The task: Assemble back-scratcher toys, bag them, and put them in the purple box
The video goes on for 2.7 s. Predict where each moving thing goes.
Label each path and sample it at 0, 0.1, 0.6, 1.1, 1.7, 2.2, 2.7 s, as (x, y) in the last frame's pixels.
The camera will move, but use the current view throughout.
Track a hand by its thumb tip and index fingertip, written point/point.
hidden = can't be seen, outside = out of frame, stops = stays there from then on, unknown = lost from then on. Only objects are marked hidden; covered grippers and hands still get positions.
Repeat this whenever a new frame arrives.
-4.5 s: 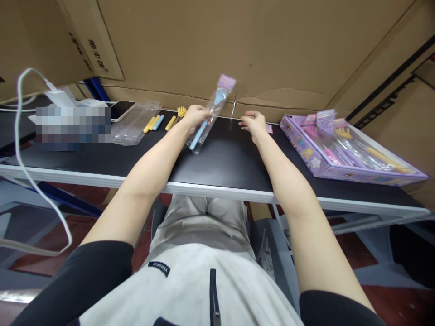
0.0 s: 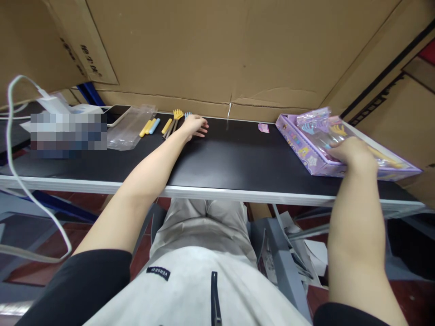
blue claw head on telescopic metal rod: (188, 118) (188, 118) (188, 118) (188, 118) (188, 118) (207, 121) (229, 130)
left hand: (205, 123)/(207, 123) (207, 126)/(208, 125) (209, 136)/(210, 137) (200, 124)/(203, 125) (189, 131)/(184, 120) (200, 131)/(200, 128) (218, 130)/(217, 132)

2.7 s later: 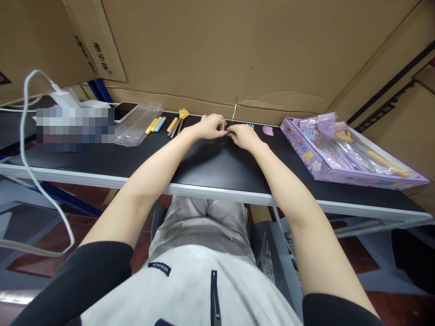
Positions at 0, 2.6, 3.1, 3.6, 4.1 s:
light blue handle grip: (161, 124) (161, 124) (161, 124) (185, 107) (199, 126)
left hand: (222, 131)/(221, 133) (161, 118)/(157, 118) unknown
right hand: (229, 134)/(226, 135) (233, 135)/(228, 136) (233, 135)/(229, 135) (233, 135)/(228, 135) (239, 131)/(236, 130)

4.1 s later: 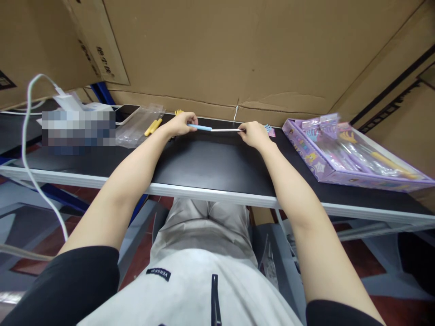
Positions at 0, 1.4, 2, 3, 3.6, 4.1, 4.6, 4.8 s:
blue claw head on telescopic metal rod: (241, 130) (245, 128) (242, 130) (239, 128) (235, 119) (220, 121) stops
light blue handle grip: (200, 128) (213, 127) (217, 129) (217, 128) (219, 141) stops
left hand: (196, 132)/(195, 125) (209, 130)/(208, 125) (214, 133)/(212, 128) (213, 131)/(213, 127) (222, 139)/(219, 140) (219, 134)/(216, 133) stops
right hand: (240, 132)/(237, 131) (231, 131)/(227, 131) (228, 132)/(224, 134) (234, 129)/(233, 133) (235, 128)/(228, 119) (241, 136)/(237, 131) (240, 139)/(237, 135) (240, 140)/(237, 136)

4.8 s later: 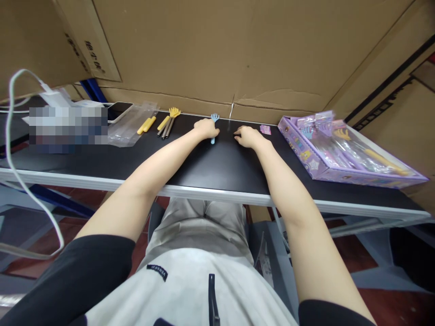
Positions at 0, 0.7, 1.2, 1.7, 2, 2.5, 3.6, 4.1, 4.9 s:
blue claw head on telescopic metal rod: (214, 120) (215, 121) (214, 121) (223, 122) (237, 115) (247, 112) (258, 109) (239, 110) (249, 110)
light blue handle grip: (213, 137) (214, 135) (214, 136) (213, 130) (218, 124) (223, 124) (188, 118) (214, 121) (195, 118)
left hand: (217, 131)/(211, 130) (200, 132)/(201, 134) (218, 130)/(209, 134) (210, 134)/(208, 131) (213, 129)/(214, 125) (219, 129)/(221, 127) (195, 122)/(190, 121) (219, 123)/(214, 125) (205, 121)/(201, 121)
right hand: (236, 137)/(233, 134) (235, 138)/(233, 135) (235, 138)/(233, 134) (234, 137)/(232, 133) (235, 121)/(235, 124) (234, 103)/(235, 113) (292, 90)/(277, 108) (232, 98)/(234, 113) (264, 89)/(260, 108)

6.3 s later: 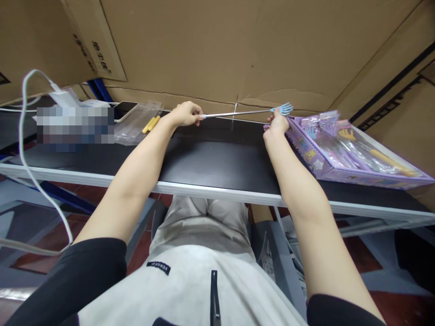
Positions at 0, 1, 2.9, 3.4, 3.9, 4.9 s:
blue claw head on telescopic metal rod: (257, 111) (221, 110) (207, 120) stops
light blue handle grip: (200, 117) (204, 133) stops
clear plastic bag: (138, 123) (138, 123) (138, 123) (138, 123) (138, 123) (183, 93)
left hand: (206, 119)/(201, 120) (213, 123)/(211, 128) (116, 131)/(90, 113) unknown
right hand: (280, 93)/(270, 112) (230, 119)/(230, 122) (235, 132)/(233, 133) (236, 133)/(233, 133) (235, 133)/(233, 133) (224, 135)/(221, 131)

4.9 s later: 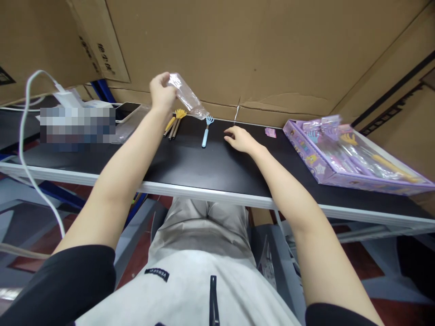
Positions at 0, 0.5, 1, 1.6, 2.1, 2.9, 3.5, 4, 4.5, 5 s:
blue claw head on telescopic metal rod: (209, 123) (204, 123) (210, 125) (220, 116) (215, 124) (206, 122) (204, 121) (199, 117) (200, 123) (200, 121)
light blue handle grip: (205, 138) (211, 134) (226, 135) (240, 127) (238, 127) (228, 130) (225, 131) (221, 129) stops
clear plastic bag: (186, 96) (184, 114) (192, 124) (195, 121) (190, 113) (197, 119) (198, 118) (198, 114) (196, 120) (194, 118)
left hand: (171, 92)/(168, 72) (181, 109)/(175, 98) (189, 118)/(182, 111) (192, 120)/(183, 111) (188, 116)/(178, 103) (195, 118)/(187, 106) (198, 113)/(189, 105) (201, 117)/(181, 99) (180, 110)/(166, 100) (193, 108)/(181, 93)
right hand: (226, 138)/(222, 134) (211, 141)/(208, 142) (231, 140)/(227, 134) (239, 130)/(240, 128) (235, 129)/(240, 130) (225, 132)/(230, 135) (223, 133)/(225, 134) (219, 133)/(222, 134) (221, 135)/(223, 136) (218, 134)/(221, 136)

